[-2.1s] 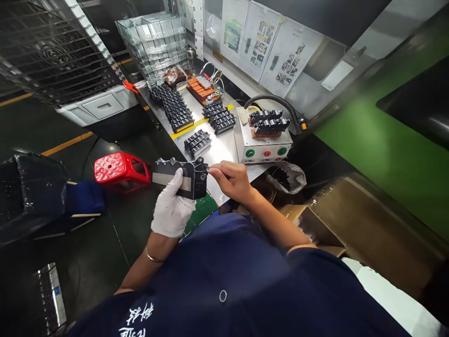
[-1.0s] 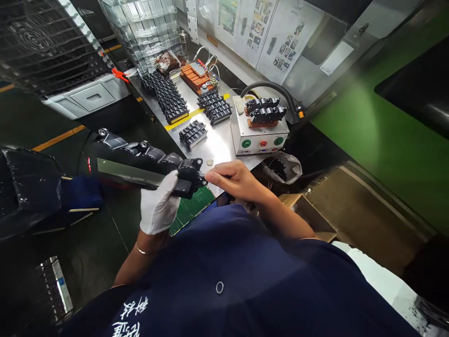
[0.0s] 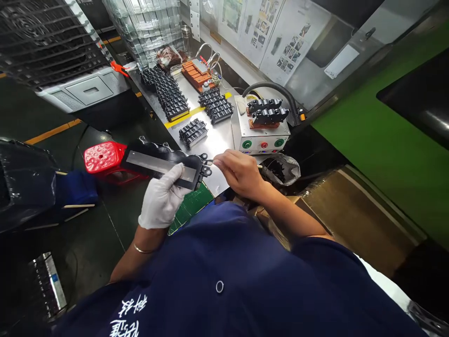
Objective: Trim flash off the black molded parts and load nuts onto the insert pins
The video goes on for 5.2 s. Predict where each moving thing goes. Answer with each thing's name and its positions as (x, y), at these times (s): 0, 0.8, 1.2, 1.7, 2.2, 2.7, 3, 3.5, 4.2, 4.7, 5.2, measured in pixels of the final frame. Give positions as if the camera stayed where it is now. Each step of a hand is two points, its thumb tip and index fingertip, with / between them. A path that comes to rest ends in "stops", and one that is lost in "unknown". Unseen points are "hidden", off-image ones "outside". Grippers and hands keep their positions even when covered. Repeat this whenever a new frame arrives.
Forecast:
black molded plastic part: (165, 164) (181, 167) (187, 171) (193, 172) (204, 177) (195, 197) (193, 198) (192, 194) (194, 193) stops
thin metal trimming knife: (211, 161) (215, 172) (254, 145) (255, 146) (231, 174) (221, 167) (217, 176) (206, 174) (213, 178) (209, 182) (212, 185)
left hand: (180, 165)/(181, 156) (190, 168)/(195, 162) (192, 168)/(197, 167) (195, 169)/(202, 165) (190, 168)/(199, 172) (189, 171)/(189, 179) (193, 175)/(193, 183) (187, 172)/(187, 180) (192, 170)/(189, 178) (194, 170)/(189, 181) (197, 170)/(190, 181)
right hand: (215, 162)/(213, 167) (213, 185)/(223, 174) (208, 201)/(226, 180) (208, 199)/(228, 179) (213, 194)/(205, 166) (208, 170)/(204, 170) (208, 175)/(204, 178) (207, 170)/(218, 183) (213, 173)/(224, 187) (211, 181)/(229, 191) (209, 203)/(222, 190)

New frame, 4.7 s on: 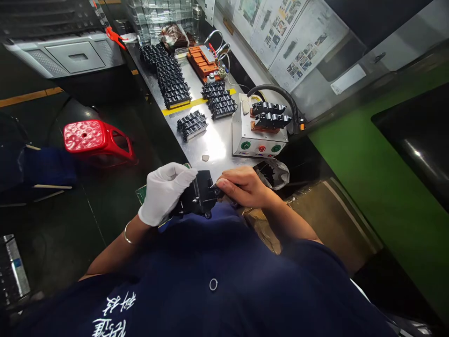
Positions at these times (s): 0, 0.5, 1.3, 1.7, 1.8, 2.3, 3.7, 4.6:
black molded plastic part: (196, 196) (199, 195) (196, 190) (196, 189) (196, 189) (198, 171) (193, 168) (186, 164)
thin metal trimming knife: (214, 185) (217, 188) (222, 183) (218, 177) (218, 177) (223, 169) (213, 161) (206, 157)
left hand: (199, 170)/(192, 180) (202, 170)/(193, 180) (199, 160)/(192, 177) (196, 157)/(188, 177) (196, 158)/(189, 176) (192, 159)/(180, 164) (198, 166)/(199, 160) (191, 160)/(188, 158)
right hand: (218, 185)/(233, 196) (214, 209)/(225, 194) (210, 195)/(226, 186) (209, 189)/(224, 186) (208, 188)/(226, 188) (226, 160)/(216, 160) (205, 165)/(210, 160) (198, 161)/(207, 157)

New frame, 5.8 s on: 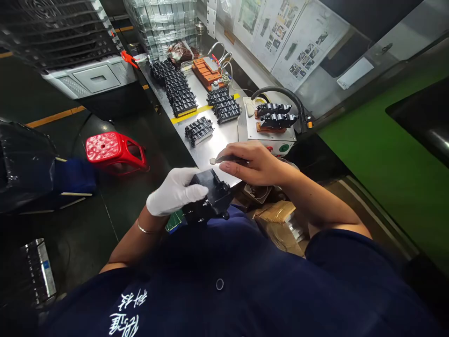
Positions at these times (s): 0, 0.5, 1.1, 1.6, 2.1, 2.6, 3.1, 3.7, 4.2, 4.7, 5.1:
black molded plastic part: (208, 196) (216, 206) (210, 198) (209, 195) (212, 197) (210, 191) (207, 186) (206, 183) (206, 187) (209, 188) (212, 188)
thin metal trimming knife: (220, 160) (221, 162) (222, 180) (224, 180) (231, 182) (231, 178) (229, 165) (225, 152) (220, 156) (221, 162) (226, 173)
left hand: (211, 188)/(203, 191) (221, 203)/(210, 201) (214, 192)/(204, 195) (215, 186)/(205, 191) (218, 185)/(206, 193) (215, 174)/(209, 182) (208, 158)/(206, 168) (199, 144)/(206, 158) (198, 147)/(207, 160) (203, 153)/(211, 162) (208, 161)/(204, 173)
right hand: (221, 169)/(220, 168) (216, 167)/(220, 169) (225, 180)/(240, 188) (227, 179)/(243, 187) (234, 197)/(238, 189) (223, 196)/(239, 182) (220, 176)/(232, 167) (230, 156)/(228, 163) (225, 156)/(225, 161) (224, 164)/(227, 169) (230, 173)/(236, 180)

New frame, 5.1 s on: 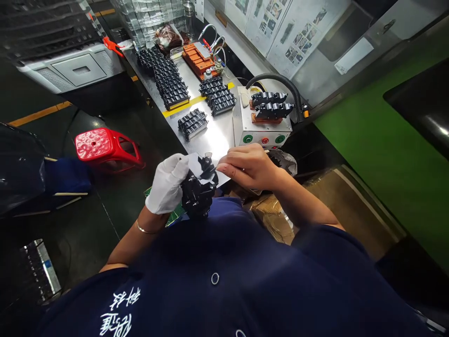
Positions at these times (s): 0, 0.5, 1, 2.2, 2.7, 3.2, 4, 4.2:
black molded plastic part: (199, 185) (202, 188) (152, 155) (154, 164) (165, 164) (154, 169) (155, 211) (155, 212)
thin metal trimming knife: (215, 168) (227, 186) (193, 166) (194, 183) (195, 149) (172, 149) (180, 175) (183, 183)
left hand: (193, 157)/(191, 170) (198, 164)/(195, 174) (112, 146)/(128, 149) (108, 155)/(125, 158) (149, 152)/(158, 152) (142, 160)/(155, 158) (133, 189)/(150, 186) (134, 190)/(151, 188)
right hand: (218, 168)/(227, 175) (231, 184)/(237, 192) (178, 172)/(180, 151) (171, 193)/(181, 183) (175, 166)/(174, 131) (159, 163)/(165, 150) (159, 206)/(195, 176) (162, 206)/(203, 183)

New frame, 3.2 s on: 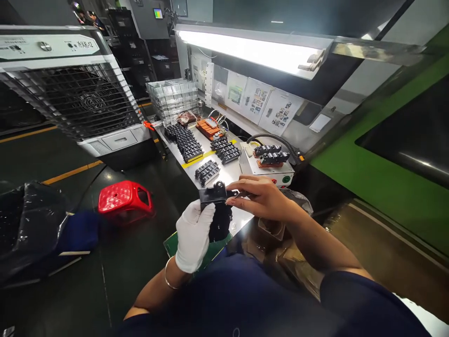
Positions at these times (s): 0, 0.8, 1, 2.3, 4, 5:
black molded plastic part: (217, 210) (232, 253) (231, 255) (204, 211) (204, 150) (205, 153)
thin metal trimming knife: (234, 195) (248, 218) (249, 225) (228, 218) (242, 191) (240, 185)
left hand: (213, 203)/(213, 202) (215, 223)/(213, 224) (216, 224)/(214, 225) (195, 194)/(207, 193) (204, 157)/(198, 152) unknown
right hand: (227, 204)/(227, 196) (240, 232)/(247, 213) (239, 234)/(254, 219) (215, 218)/(223, 223) (233, 192)/(233, 196) (233, 190)/(234, 189)

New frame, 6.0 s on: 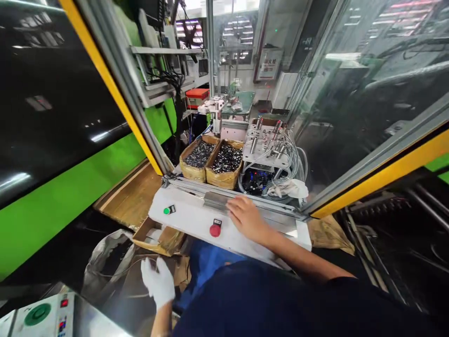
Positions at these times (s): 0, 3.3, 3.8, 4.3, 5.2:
handful of small metal nuts: hidden hidden hidden (198, 159) (216, 185)
right hand: (227, 216)/(223, 211) (204, 117)/(198, 113) (203, 169)/(198, 164) (202, 165)/(200, 165) (258, 135)/(257, 140)

